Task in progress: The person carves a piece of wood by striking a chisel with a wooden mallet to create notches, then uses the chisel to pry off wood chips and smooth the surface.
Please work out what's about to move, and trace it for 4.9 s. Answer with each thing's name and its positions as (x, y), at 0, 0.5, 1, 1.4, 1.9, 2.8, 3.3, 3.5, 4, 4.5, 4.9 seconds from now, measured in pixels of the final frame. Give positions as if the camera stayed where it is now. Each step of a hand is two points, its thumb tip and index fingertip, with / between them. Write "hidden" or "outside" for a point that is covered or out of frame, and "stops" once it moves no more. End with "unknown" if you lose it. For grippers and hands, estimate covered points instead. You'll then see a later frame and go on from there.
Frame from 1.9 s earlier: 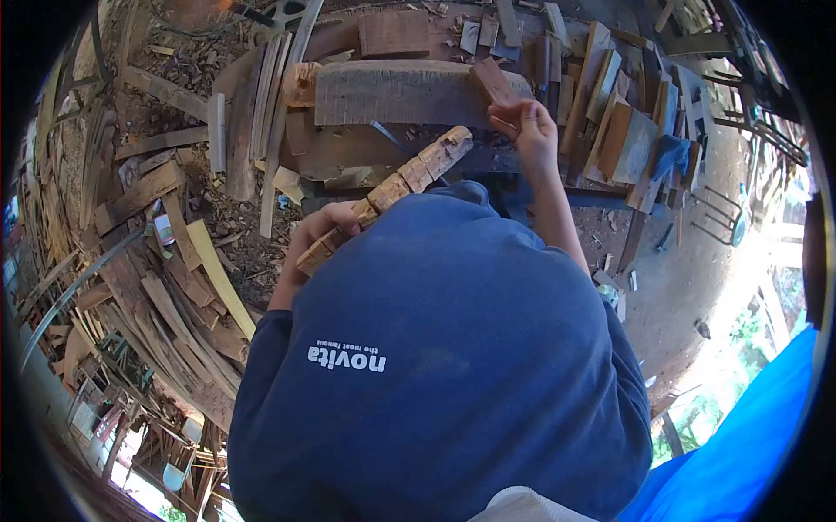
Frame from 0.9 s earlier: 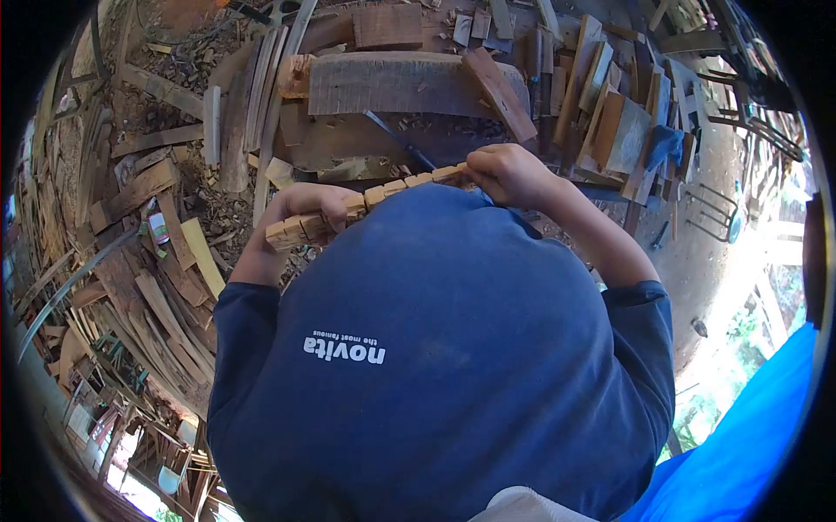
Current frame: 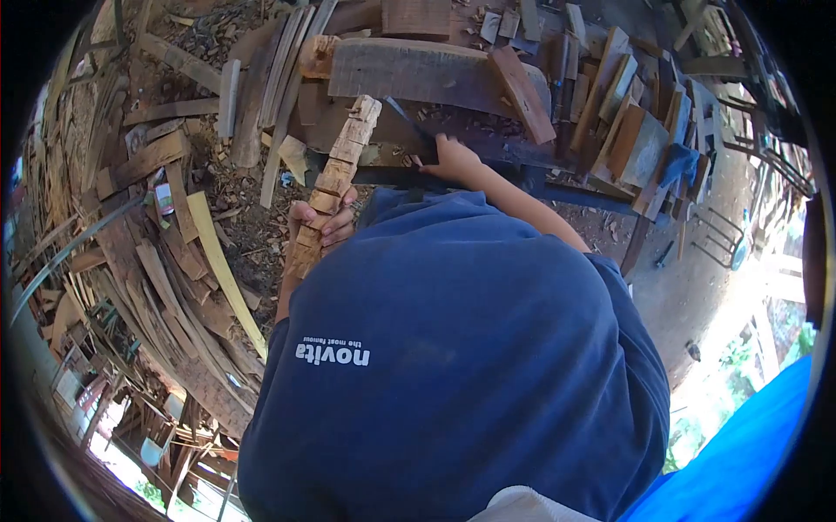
notched light wooden stick: (334, 180) (365, 172) (466, 144) (461, 142) (469, 143) (432, 86) stops
dark-handled metal chisel: (421, 134) (463, 129) (538, 136) (503, 131) (482, 122) (455, 112) (441, 108) (444, 114) (411, 117) (382, 121) (384, 73)
reddish-brown wooden block mallet: (521, 94) (521, 94) (521, 94) (521, 94) (521, 94) (521, 94) (519, 90) (513, 91) (445, 119) (324, 64) hidden
left hand: (310, 213)/(345, 201) (351, 198)/(380, 191) (465, 144)/(489, 153) (461, 140)/(478, 151) (473, 147)/(485, 156) (489, 117)/(479, 76) (458, 111)/(450, 108) (464, 114)/(459, 111) (471, 110)/(465, 97) (465, 90)/(462, 80) (466, 58)/(463, 50)
right hand: (426, 161)/(440, 143) (462, 162)/(466, 145) (533, 182)/(520, 152) (499, 151)/(490, 141) (498, 135)/(488, 138) (421, 77)/(453, 47) (521, 137)/(545, 114) (525, 125)/(533, 118) (514, 175)/(508, 113) (473, 123)/(495, 34) outside

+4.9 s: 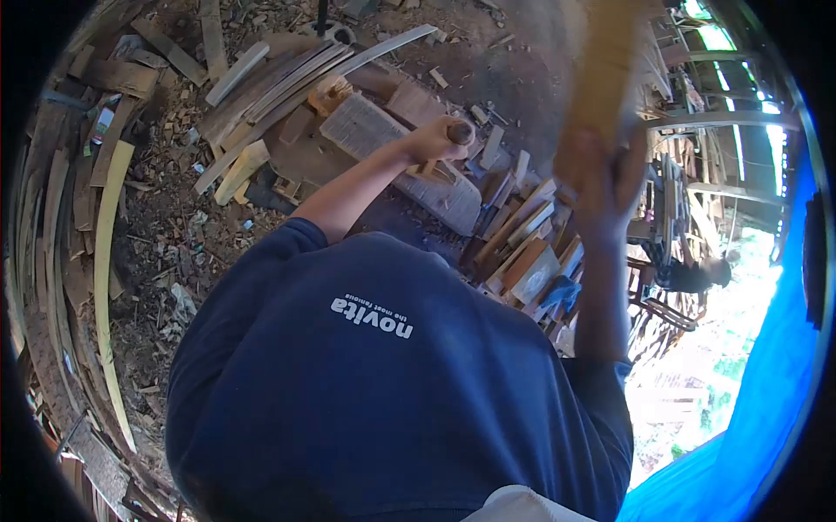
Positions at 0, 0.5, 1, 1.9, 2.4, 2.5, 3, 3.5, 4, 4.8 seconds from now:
notched light wooden stick: (430, 167) (430, 167) (430, 167) (430, 167) (430, 167) (430, 167) (428, 200) (415, 221) (426, 193) (429, 221)
dark-handled metal chisel: (458, 134) (459, 126) (460, 131) (466, 132) (466, 135) (470, 140) (457, 174) (445, 212) (446, 218) (454, 223)
reddish-brown wooden block mallet: (601, 91) (629, 145) (480, 117) (567, 67) (634, 89) (507, 74) (503, 189) (454, 190) stops
left hand: (462, 156)/(464, 150) (466, 148)/(462, 142) (464, 152)/(471, 144) (462, 154)/(476, 145) (460, 155)/(471, 149) (460, 160)/(478, 152) (455, 191)/(467, 182) (449, 240)/(461, 234) (448, 238)/(465, 209) (442, 227)/(430, 217)
right hand: (574, 138)/(589, 116) (529, 148)/(553, 130) (500, 161)/(516, 152) (547, 121)/(560, 113) (560, 141)/(559, 118) (487, 159)/(498, 137) (484, 205)/(494, 207) (437, 257)/(454, 254) (476, 209)/(469, 213) (457, 239)/(453, 233)

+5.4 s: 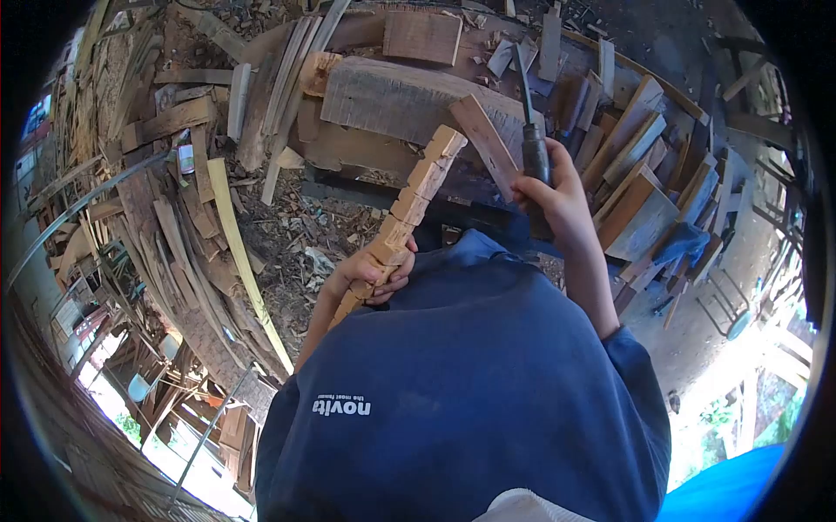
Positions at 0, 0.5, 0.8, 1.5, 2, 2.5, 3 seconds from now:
notched light wooden stick: (398, 226) (411, 233) (377, 211) (363, 186) (349, 126) (359, 108) (369, 112)
dark-handled metal chisel: (533, 141) (506, 168) (501, 200) (449, 183) (417, 152) (437, 142) (436, 122)
left hand: (373, 273)/(417, 247) (381, 297)/(406, 247) (363, 212)/(410, 215) (343, 174)/(355, 159) (294, 127)/(318, 109) (344, 90)/(343, 97) (346, 93)/(343, 98)
right hand: (516, 168)/(532, 139) (478, 189)/(497, 162) (488, 225)/(510, 177) (458, 217)/(465, 178) (426, 188)/(436, 169) (439, 149)/(447, 138) (444, 128)/(453, 129)

